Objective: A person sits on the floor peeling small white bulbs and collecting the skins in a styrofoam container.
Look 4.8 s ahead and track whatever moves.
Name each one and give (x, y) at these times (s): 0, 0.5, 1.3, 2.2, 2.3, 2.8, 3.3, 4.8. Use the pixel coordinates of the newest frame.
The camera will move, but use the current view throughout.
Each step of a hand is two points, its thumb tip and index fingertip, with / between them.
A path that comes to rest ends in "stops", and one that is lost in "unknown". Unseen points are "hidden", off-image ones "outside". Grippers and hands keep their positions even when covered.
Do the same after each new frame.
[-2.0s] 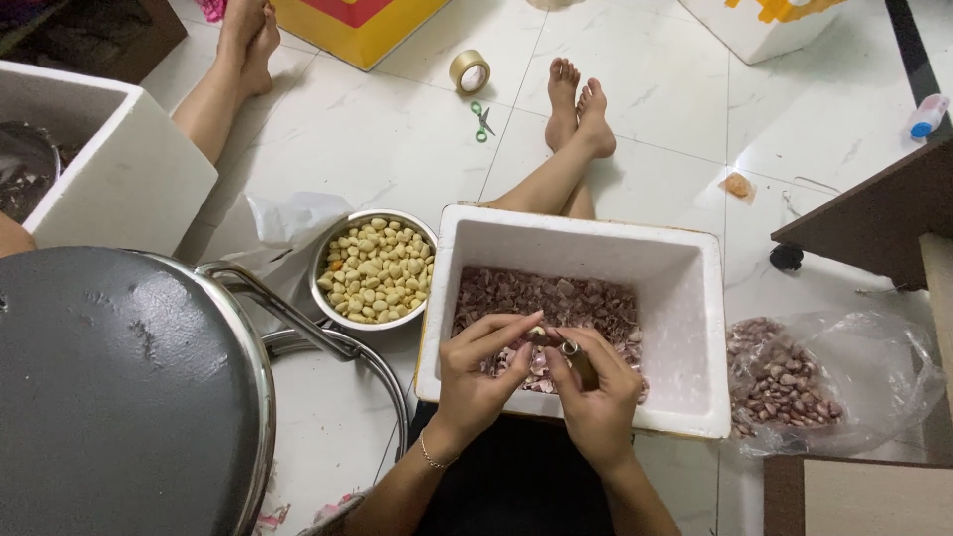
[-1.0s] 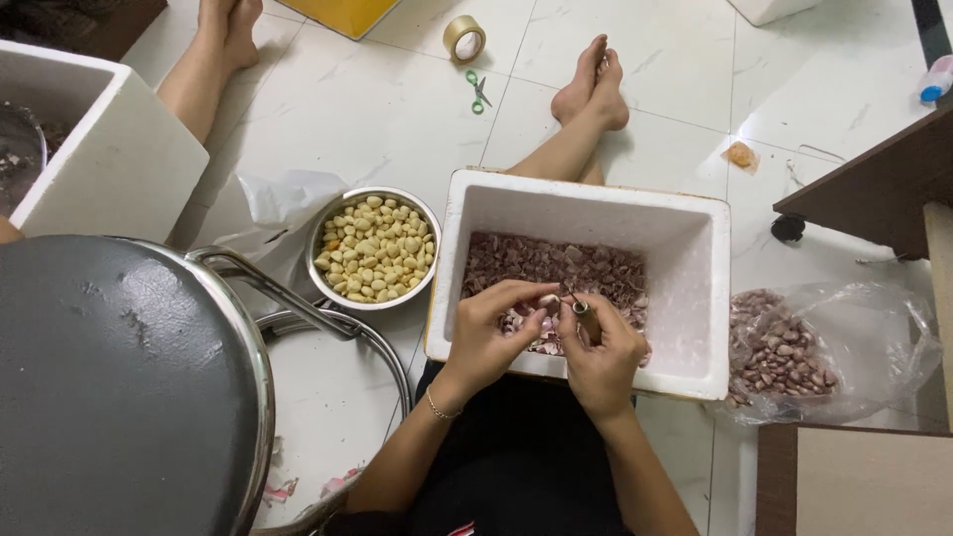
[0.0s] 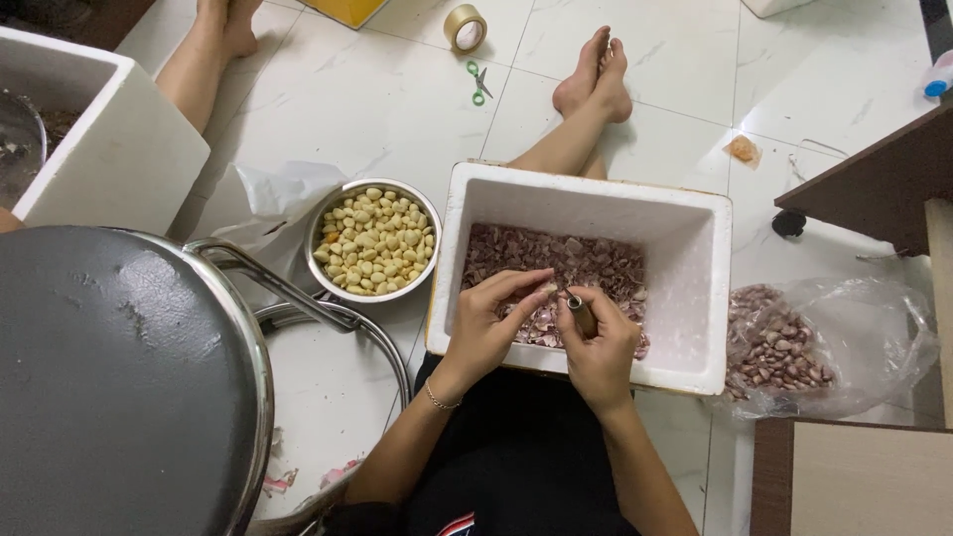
small garlic bulb: (549, 289) (545, 285) (546, 287) (548, 297) (551, 297) (558, 295) (560, 298) (608, 378)
small wooden-handled knife: (581, 311) (591, 301) (588, 295) (571, 301) (572, 299) (589, 293) (590, 298) (642, 379)
left hand: (543, 294)/(549, 272) (536, 289)/(549, 273) (541, 295)/(553, 270) (531, 308)/(551, 278) (534, 307)/(554, 278) (548, 309)/(548, 295) (556, 311)/(543, 308) (586, 382)/(576, 370)
right hand: (559, 301)/(558, 298) (576, 292)/(570, 294) (568, 295)/(574, 278) (545, 308)/(554, 288) (548, 305)/(555, 288) (554, 308)/(563, 284) (554, 310)/(561, 288) (597, 390)/(600, 361)

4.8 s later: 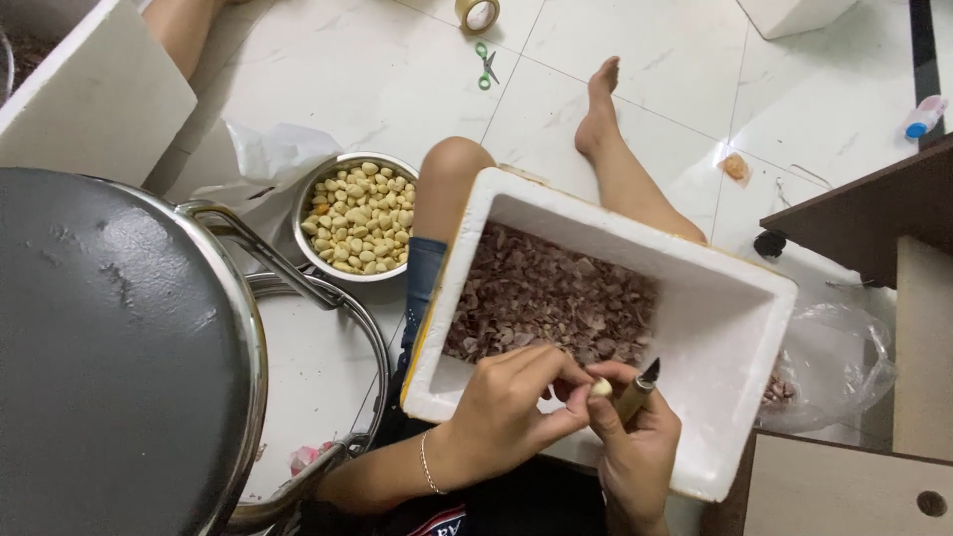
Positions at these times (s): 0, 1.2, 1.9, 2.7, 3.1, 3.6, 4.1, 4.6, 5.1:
small garlic bulb: (600, 389) (583, 351) (571, 359) (583, 344) (582, 351) (580, 353) (579, 348) (591, 339) (586, 348)
small wooden-handled knife: (636, 393) (613, 347) (603, 355) (616, 350) (616, 354) stops
left hand: (584, 395)/(576, 383) (559, 359)/(557, 347) (561, 358)/(565, 348) (557, 361)/(574, 327) (569, 368)/(568, 352) (567, 368)/(566, 358) (561, 366)/(563, 352) (542, 343)/(549, 334) (570, 358)/(577, 340)
right hand: (589, 401)/(592, 370) (593, 352)/(584, 340) (581, 358)/(573, 350) (599, 353)/(590, 336) (598, 355)/(588, 344) (597, 356)/(590, 345) (591, 357)/(591, 345) (596, 355)/(597, 328) (600, 354)/(589, 341)

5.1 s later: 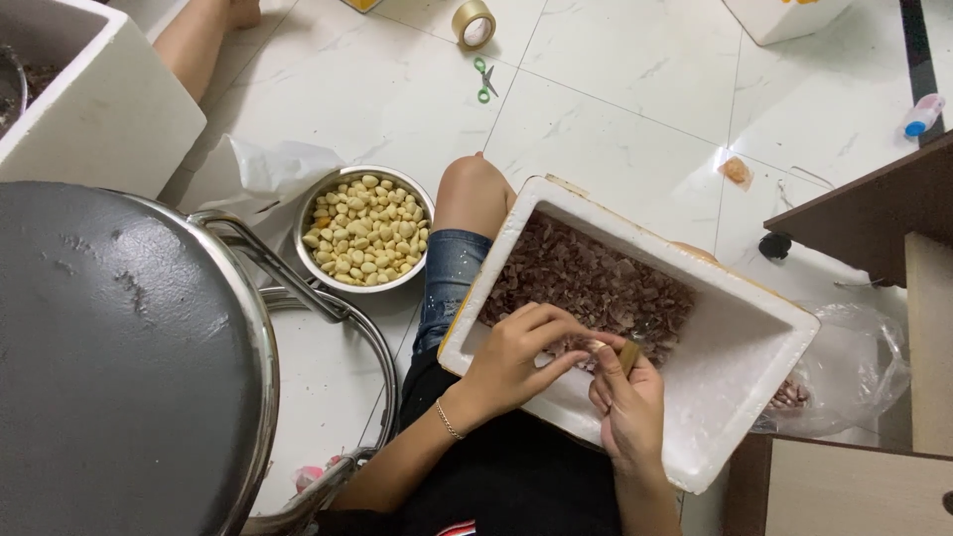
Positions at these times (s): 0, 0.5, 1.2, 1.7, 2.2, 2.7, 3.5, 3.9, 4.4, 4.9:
left hand: (581, 354)/(587, 336) (576, 356)/(576, 346) (576, 358)/(576, 349) (566, 344)/(574, 333) (579, 354)/(586, 342) (577, 354)/(577, 348) (574, 355)/(577, 348) (575, 357)/(576, 349) (572, 359)/(574, 352) (577, 357)/(582, 348)
right hand: (609, 351)/(597, 339) (596, 357)/(592, 338) (609, 351)/(601, 344) (613, 348)/(607, 342) (610, 348)/(607, 347) (605, 352)/(603, 356) (599, 358)/(603, 363) (598, 362)/(609, 365) stops

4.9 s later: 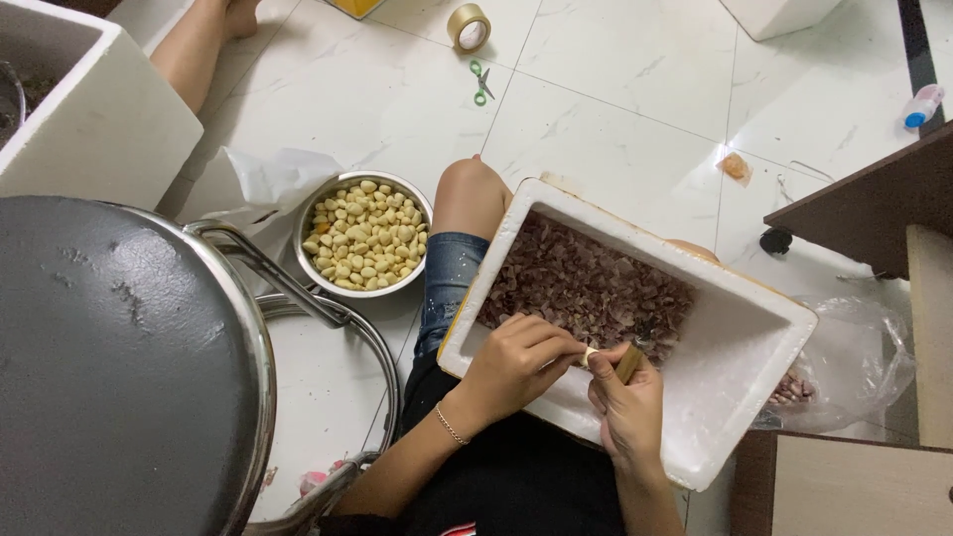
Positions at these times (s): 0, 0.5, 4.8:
small wooden-handled knife: (630, 360) (625, 362) (835, 345)
white styrofoam box of peeled skins: (624, 329) (624, 329) (636, 272)
left hand: (572, 359)/(577, 349) (567, 352)/(565, 350) outside
right hand: (601, 359)/(607, 366) (594, 362)/(602, 366) (813, 330)/(817, 317)

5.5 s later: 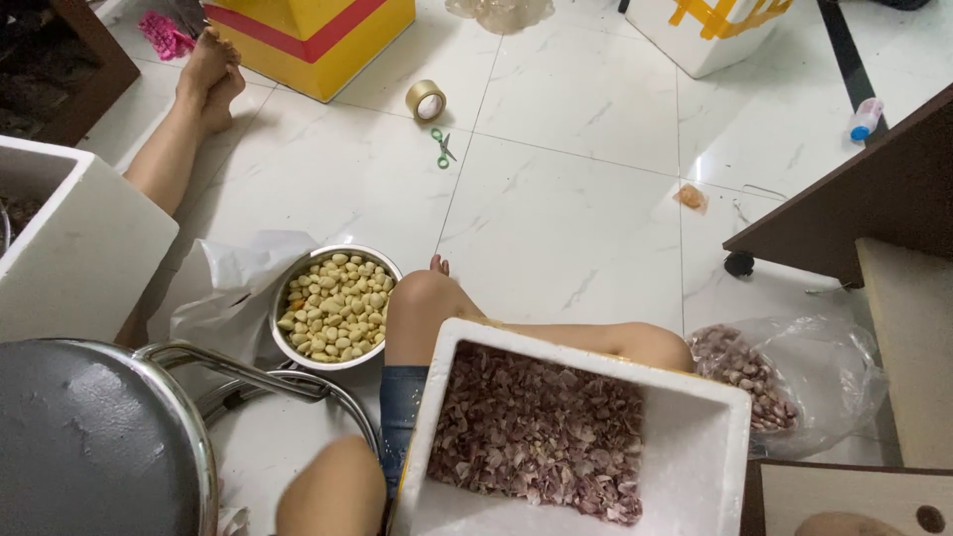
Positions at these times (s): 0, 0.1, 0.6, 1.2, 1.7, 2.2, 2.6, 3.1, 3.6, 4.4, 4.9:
small garlic bulb: hidden hidden hidden hidden (600, 315) (598, 317) (597, 318) (596, 320) (578, 353) (546, 334) (544, 341)
small wooden-handled knife: hidden hidden hidden hidden (628, 318) (627, 306) (596, 298) (626, 315) (615, 346) (605, 356) (607, 369)
left hand: (228, 81)/(238, 60) (270, 108)/(247, 41) (207, 105)/(210, 97) (204, 36)/(209, 21) (332, 155)/(345, 170) (600, 356)/(609, 325) (613, 399)/(624, 396) (497, 426)/(492, 425) (563, 383)/(566, 342) (538, 351)/(557, 313) (541, 365)/(546, 318)

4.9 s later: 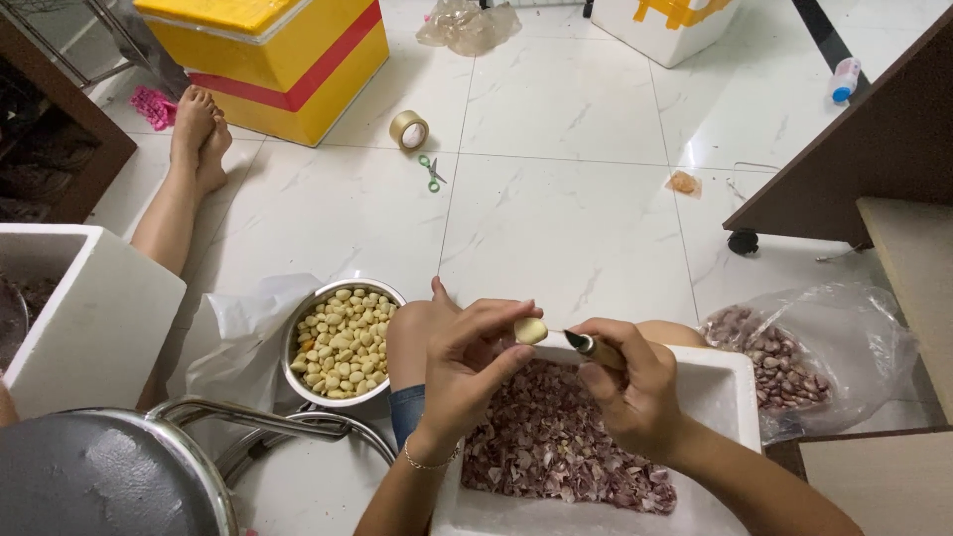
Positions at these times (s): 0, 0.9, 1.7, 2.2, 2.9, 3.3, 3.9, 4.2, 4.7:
small garlic bulb: (530, 331) (528, 334) (528, 334) (536, 342) (535, 342) (536, 345) (544, 353) (554, 365) (537, 341)
small wooden-handled knife: (596, 348) (601, 350) (596, 351) (582, 360) (587, 362) (582, 365) (569, 361) (574, 349) (591, 342)
left hand: (531, 354)/(527, 308) (524, 350)/(532, 305) (529, 352)/(529, 303) (535, 362)/(531, 327) (531, 357)/(532, 323) (535, 361)/(537, 328) (539, 364)/(542, 337) (546, 375)/(549, 349) (531, 354)/(534, 325)
right hand: (581, 359)/(573, 335) (595, 360)/(583, 335) (583, 364)/(591, 326) (572, 372)/(580, 336) (581, 372)/(592, 344) (579, 376)/(583, 335) (572, 377)/(575, 348) (580, 362)/(580, 342) (595, 357)/(595, 335)

